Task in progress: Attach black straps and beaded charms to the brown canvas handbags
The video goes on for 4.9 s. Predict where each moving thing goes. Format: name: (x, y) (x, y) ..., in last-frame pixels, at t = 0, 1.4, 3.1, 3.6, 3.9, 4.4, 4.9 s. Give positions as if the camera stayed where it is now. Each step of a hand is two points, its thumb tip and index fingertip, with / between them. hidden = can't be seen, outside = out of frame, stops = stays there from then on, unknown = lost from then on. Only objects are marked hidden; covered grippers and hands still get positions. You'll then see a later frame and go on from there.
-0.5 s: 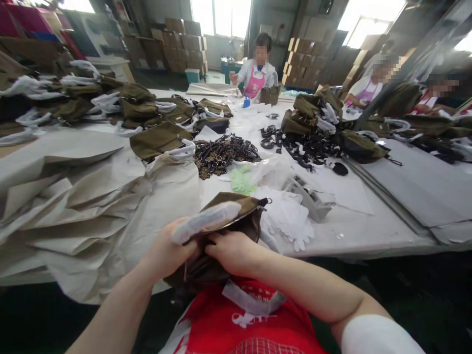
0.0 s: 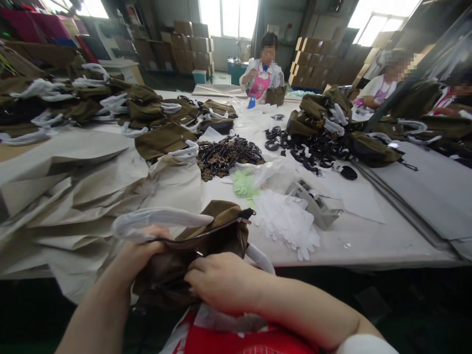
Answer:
brown canvas handbag with white-wrapped handles: (193, 258) (202, 251) (202, 252) (178, 250) (186, 244) (183, 350) (237, 288)
right hand: (191, 292)/(193, 287) (206, 246)/(200, 252) (203, 278)/(201, 282) (213, 239)/(206, 243) (206, 245)/(205, 256) (173, 272)/(177, 249) unknown

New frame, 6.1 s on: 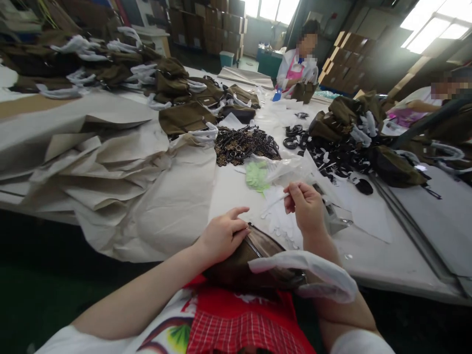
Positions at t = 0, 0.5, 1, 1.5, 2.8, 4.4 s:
brown canvas handbag with white-wrapped handles: (254, 264) (250, 260) (248, 264) (247, 262) (229, 264) (222, 265)
small white paper strip: (279, 201) (308, 185) (277, 196) (310, 191) (229, 241) hidden
left hand: (248, 229)/(248, 236) (243, 231)/(244, 237) (245, 236)/(246, 242) (243, 237)/(245, 243) (228, 229)/(231, 238) unknown
right hand: (292, 183)/(286, 193) (319, 173)/(311, 183) (292, 178)/(288, 189) (310, 180)/(314, 183) (237, 247)/(245, 257) (223, 245)/(224, 254)

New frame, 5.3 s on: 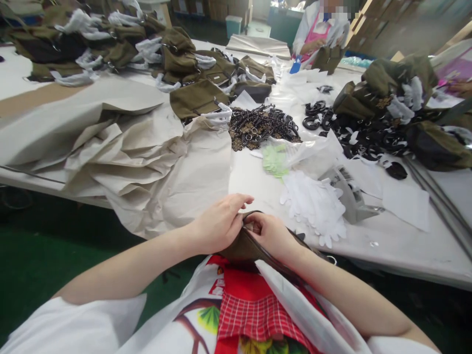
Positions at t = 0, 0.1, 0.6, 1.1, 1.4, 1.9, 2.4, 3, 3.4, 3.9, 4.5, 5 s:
brown canvas handbag with white-wrapped handles: (252, 246) (252, 247) (251, 255) (254, 257) (255, 258) (254, 258) (255, 256) (254, 254) (257, 251) (257, 245) (280, 221) (286, 210)
left hand: (239, 216)/(254, 205) (239, 220)/(256, 207) (245, 221)/(251, 221) (241, 236)/(246, 240) (244, 237)/(242, 242) (245, 237)/(245, 244) (241, 231)/(244, 236) (241, 235)/(241, 245) (247, 231)/(246, 240) (249, 202)/(251, 214) (326, 153)/(322, 152) (362, 147)/(360, 143)
right hand: (245, 231)/(244, 230) (243, 229)/(243, 231) (244, 237)/(245, 240) (250, 238)/(248, 240) (251, 239)/(249, 241) (252, 236)/(250, 240) (252, 242)/(253, 247) (256, 246)/(256, 248) (258, 236)/(255, 241) (254, 224)/(248, 233) (300, 209)/(288, 215) unknown

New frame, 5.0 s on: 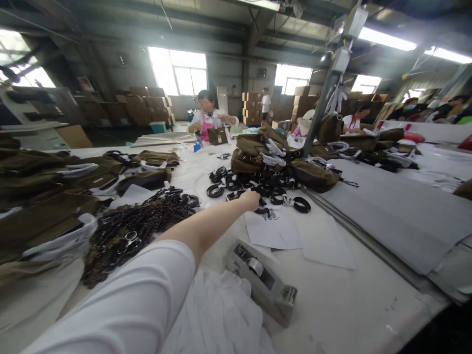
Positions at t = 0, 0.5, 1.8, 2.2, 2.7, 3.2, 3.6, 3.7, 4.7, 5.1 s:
coiled black strap: (260, 208) (250, 205) outside outside outside outside outside outside outside outside
left hand: (259, 205)/(257, 200) (243, 212)/(246, 207) outside outside outside outside outside outside outside (99, 266)/(99, 262)

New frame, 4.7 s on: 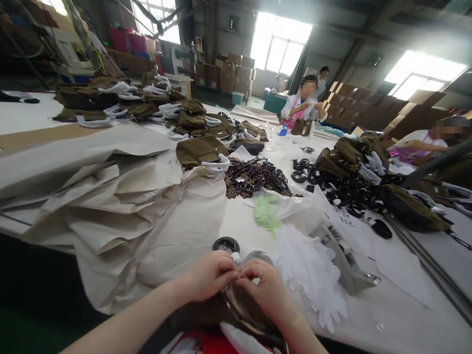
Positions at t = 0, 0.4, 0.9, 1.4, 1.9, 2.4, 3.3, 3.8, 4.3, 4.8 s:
brown canvas handbag with white-wrapped handles: (225, 310) (244, 324) (244, 324) (244, 324) (244, 324) (244, 324) (244, 324) (244, 324) (228, 298) (226, 310)
brown beaded charm with key ring: hidden hidden (242, 211) (248, 270) (253, 265) (266, 267) (269, 279) (286, 288) (342, 311) outside
left hand: (239, 268)/(239, 274) (243, 188)/(239, 186) (245, 194)/(245, 203) (254, 254)/(259, 253) (258, 261)/(261, 245) (261, 268)/(261, 248) (273, 280)/(269, 283) (288, 328)/(283, 307) (240, 230)/(234, 240) (271, 316)/(268, 307)
right hand: (240, 280)/(238, 278) (261, 282)/(259, 291) (281, 260)/(276, 262) (267, 266)/(261, 265) (254, 276)/(258, 274) (267, 276)/(267, 268) (277, 281)/(274, 291) (290, 266)/(286, 274) (343, 280)/(346, 295) (283, 320)/(283, 334)

